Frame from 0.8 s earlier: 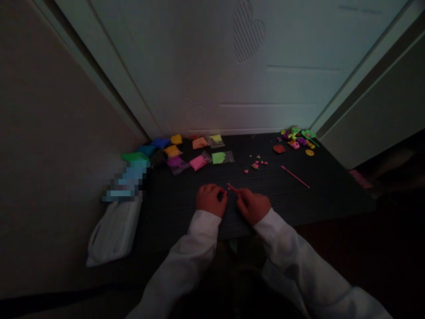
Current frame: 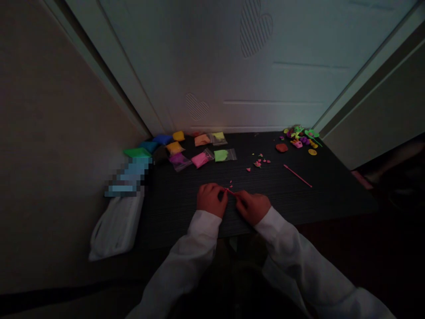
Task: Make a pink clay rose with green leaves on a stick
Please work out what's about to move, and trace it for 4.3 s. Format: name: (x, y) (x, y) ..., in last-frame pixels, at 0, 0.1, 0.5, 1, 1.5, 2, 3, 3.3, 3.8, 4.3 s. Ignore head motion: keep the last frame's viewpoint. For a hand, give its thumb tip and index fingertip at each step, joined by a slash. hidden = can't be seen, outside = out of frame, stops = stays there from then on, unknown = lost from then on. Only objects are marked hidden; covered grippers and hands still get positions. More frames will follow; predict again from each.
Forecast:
pink plastic clay knife: (233, 193) (233, 193) (232, 193) (233, 194) (233, 194) (241, 185) (241, 187) (257, 180) (268, 182) hidden
left hand: (226, 192)/(225, 191) (226, 192)/(225, 191) (226, 193)/(225, 191) (225, 193)/(225, 192) (224, 195)/(224, 194) (221, 193)/(222, 191) (222, 193)/(222, 191) (225, 194)/(224, 192) (211, 183)/(211, 177) (205, 157)/(207, 163)
right hand: (239, 200)/(236, 195) (239, 200)/(236, 195) (237, 199)/(236, 196) (237, 199)/(237, 197) (239, 199)/(237, 195) (245, 191)/(243, 187) (247, 194)/(245, 189) (263, 187)/(259, 180) (274, 187)/(270, 179) (237, 172)/(233, 167)

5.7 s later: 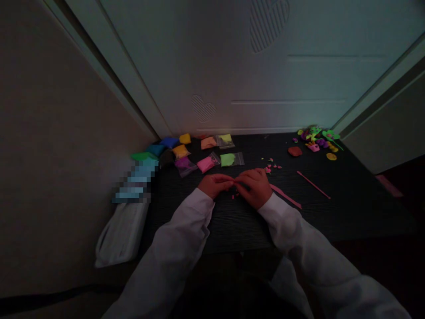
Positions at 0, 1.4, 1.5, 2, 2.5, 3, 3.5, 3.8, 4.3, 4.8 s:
small pink clay piece: (238, 190) (238, 190) (237, 190) (239, 187) (244, 177) (247, 174) (246, 171) (249, 175) (249, 173) (252, 167)
left hand: (233, 183)/(233, 180) (226, 176)/(222, 175) (225, 175)/(222, 174) (225, 173)/(224, 174) (226, 174)/(224, 174) (226, 176)/(223, 176) (224, 174)/(225, 166) (224, 173)/(222, 173) stops
right hand: (237, 185)/(235, 181) (242, 188)/(239, 186) (241, 189)/(238, 187) (241, 188)/(239, 187) (246, 180)/(243, 176) (247, 178)/(246, 175) (249, 175)/(246, 170) (249, 175)/(251, 173) (253, 172)/(251, 170) (255, 171)/(253, 169)

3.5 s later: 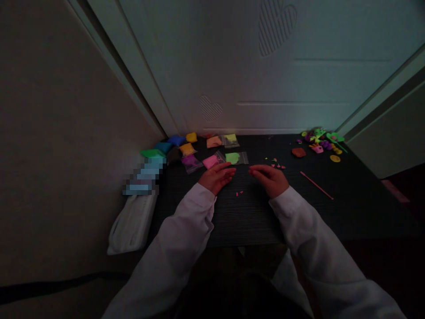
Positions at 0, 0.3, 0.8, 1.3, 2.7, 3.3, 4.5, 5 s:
small pink clay piece: (250, 169) (253, 173) (253, 171) (256, 166) (263, 167) (255, 173) (251, 201) (255, 197)
left hand: (228, 172)/(230, 164) (228, 170)/(226, 171) (228, 172)/(226, 172) (229, 172)/(226, 172) (230, 175)/(226, 171) (234, 179)/(232, 178) (230, 180)/(233, 172) (232, 181)/(234, 176)
right hand: (253, 173)/(250, 168) (253, 173)/(255, 171) (257, 170)/(255, 168) (259, 169)/(257, 167) (265, 167)/(266, 165) (262, 166)/(258, 169) (257, 212)/(251, 199) (255, 217)/(253, 199)

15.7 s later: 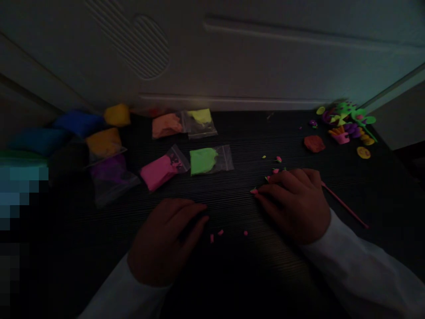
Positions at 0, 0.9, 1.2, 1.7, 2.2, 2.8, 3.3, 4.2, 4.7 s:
right hand: (262, 197)/(261, 192) (256, 258)/(244, 236) (257, 259)/(245, 235) (255, 258)/(244, 233) (255, 257)/(244, 233) (254, 257)/(244, 234) (260, 255)/(246, 232) (258, 259)/(246, 235) (257, 260)/(243, 235)

